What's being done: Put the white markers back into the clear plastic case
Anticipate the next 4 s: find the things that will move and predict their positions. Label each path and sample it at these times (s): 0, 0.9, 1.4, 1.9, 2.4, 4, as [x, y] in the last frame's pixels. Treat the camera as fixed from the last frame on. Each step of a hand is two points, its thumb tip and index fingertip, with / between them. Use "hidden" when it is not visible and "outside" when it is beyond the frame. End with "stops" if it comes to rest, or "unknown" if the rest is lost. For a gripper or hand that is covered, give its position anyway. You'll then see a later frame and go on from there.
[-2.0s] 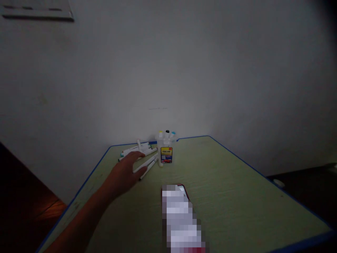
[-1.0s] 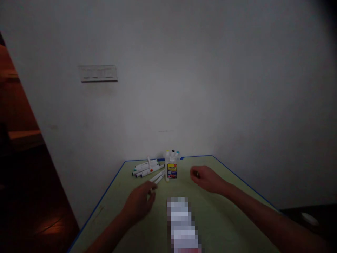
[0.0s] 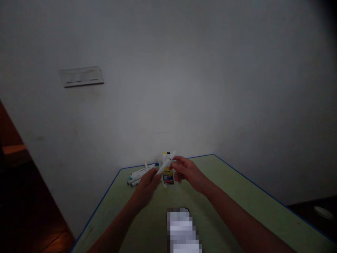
clear plastic case with yellow label: [168, 175] [173, 167] [166, 181] [162, 180] [165, 185] [157, 176]
white marker with black cap and grey band: [165, 164] [187, 173] [188, 186] hidden hidden [187, 188]
left hand: [161, 174]/[162, 178] [174, 173]/[165, 162] [160, 188]/[154, 173] [154, 186]/[152, 172] [156, 193]/[156, 176] [155, 185]/[154, 175]
right hand: [174, 165]/[171, 163] [181, 172]/[180, 175] [184, 181]/[179, 179] [185, 178]/[181, 176] [181, 186]/[179, 185] [173, 207]/[171, 207]

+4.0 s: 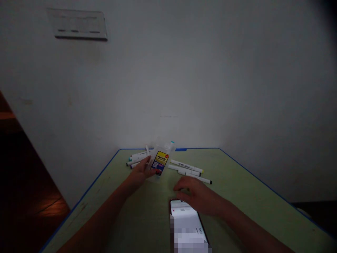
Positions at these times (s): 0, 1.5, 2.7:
clear plastic case with yellow label: [161, 160] [157, 159] [175, 164]
white marker with light blue cap: [171, 148] [149, 150] [166, 151]
left hand: [159, 170]/[157, 158] [160, 176]/[156, 162] [150, 172]/[150, 160]
right hand: [178, 195]/[174, 194] [202, 238]/[199, 186] [174, 179]/[173, 166]

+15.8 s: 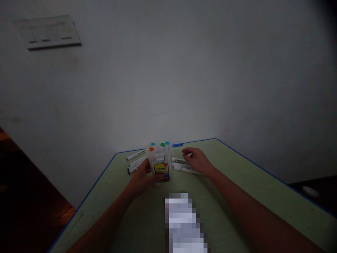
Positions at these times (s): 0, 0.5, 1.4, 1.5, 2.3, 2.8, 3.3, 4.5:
white marker with black cap: [182, 166] [183, 167] [187, 139] [188, 138] [147, 144] [147, 147] [146, 150] [150, 153]
white marker with orange cap: [152, 157] [160, 157] [160, 157] [160, 157] [161, 158] [162, 157] hidden hidden
white marker with blue cap: [153, 147] [148, 156] [148, 156] [148, 156] [150, 158] [152, 156] hidden [152, 156]
left hand: [164, 176]/[159, 163] [161, 178]/[156, 163] [160, 178]/[156, 163] [160, 178]/[155, 163] [159, 180]/[154, 163] stops
right hand: [185, 159]/[181, 153] [191, 164]/[189, 164] [193, 141]/[194, 143] [194, 140]/[195, 141] [145, 145]/[144, 146] [144, 149]/[147, 149] [148, 154]/[143, 148] [152, 148]/[151, 147]

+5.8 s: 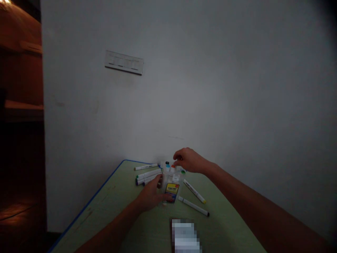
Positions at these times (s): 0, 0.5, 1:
right hand: [175, 164]/[175, 163] [180, 168]/[181, 170] [183, 163]/[182, 164]

